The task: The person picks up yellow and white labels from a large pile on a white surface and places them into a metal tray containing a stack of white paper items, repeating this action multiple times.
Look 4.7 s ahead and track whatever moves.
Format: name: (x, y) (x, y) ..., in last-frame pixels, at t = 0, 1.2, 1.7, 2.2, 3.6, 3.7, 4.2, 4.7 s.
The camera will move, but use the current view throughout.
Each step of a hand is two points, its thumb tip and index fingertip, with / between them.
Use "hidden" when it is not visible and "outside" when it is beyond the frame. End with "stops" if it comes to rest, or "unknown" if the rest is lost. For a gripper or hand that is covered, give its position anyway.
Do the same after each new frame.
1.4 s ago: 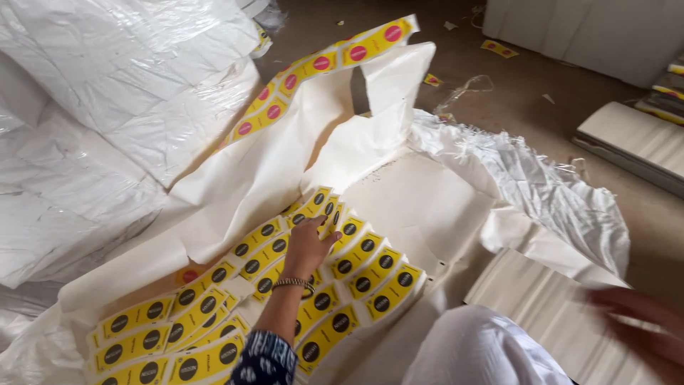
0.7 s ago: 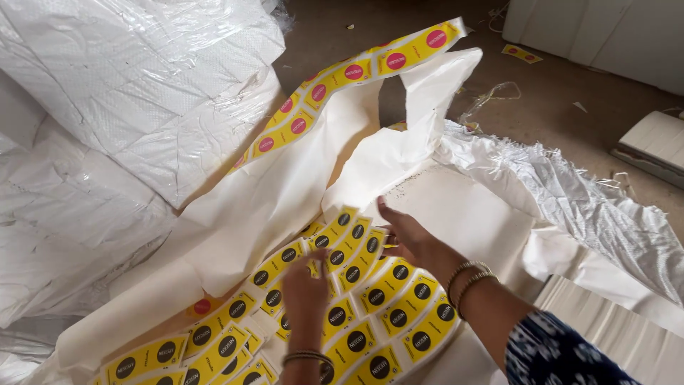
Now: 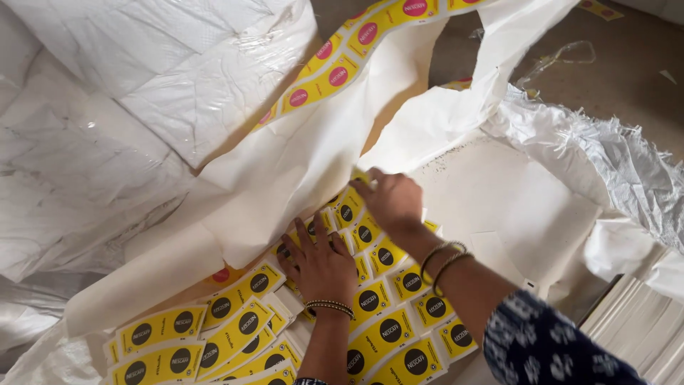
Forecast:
bunch of yellow and white labels: (363, 219) (661, 190) outside outside outside outside outside outside
left hand: (334, 236)/(315, 215) (331, 249)/(314, 225) (541, 382)/(546, 354) unknown
right hand: (352, 184)/(374, 186) outside unknown

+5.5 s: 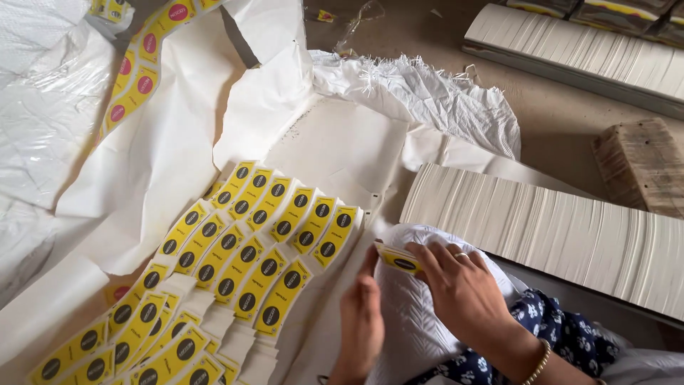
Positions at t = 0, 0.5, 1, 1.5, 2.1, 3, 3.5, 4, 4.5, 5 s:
bunch of yellow and white labels: (402, 260) (402, 267) (415, 278) (397, 266) (428, 269) outside outside outside outside outside
left hand: (353, 273)/(361, 245) (363, 268)/(348, 234) (389, 276)/(387, 234) (351, 274)/(356, 236) (404, 264)/(409, 256) (469, 258)/(465, 243) (446, 263)/(447, 254) (448, 263)/(451, 254) (451, 274)/(453, 265) (481, 277)/(481, 261)
right hand: (424, 271)/(411, 246) (415, 277)/(415, 252) (417, 296)/(424, 254) (423, 288)/(427, 253) (475, 292)/(466, 275) outside outside outside outside outside

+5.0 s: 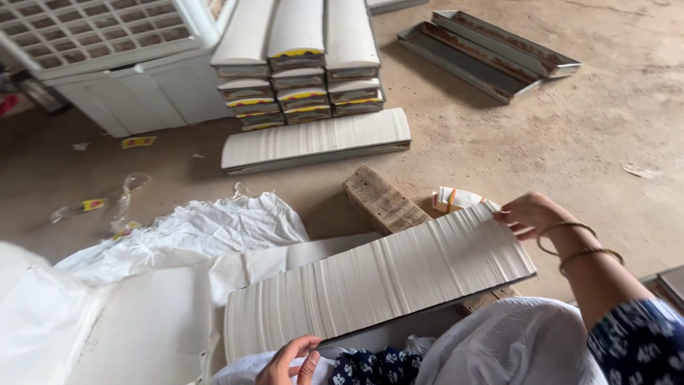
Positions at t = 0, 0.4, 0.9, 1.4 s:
left hand: (315, 350)/(313, 335) (416, 266)/(418, 255) (511, 198)/(482, 187) (518, 208)/(490, 184)
right hand: (495, 216)/(503, 221) (503, 209)/(497, 208) (504, 219)/(501, 220) (506, 218)/(504, 220)

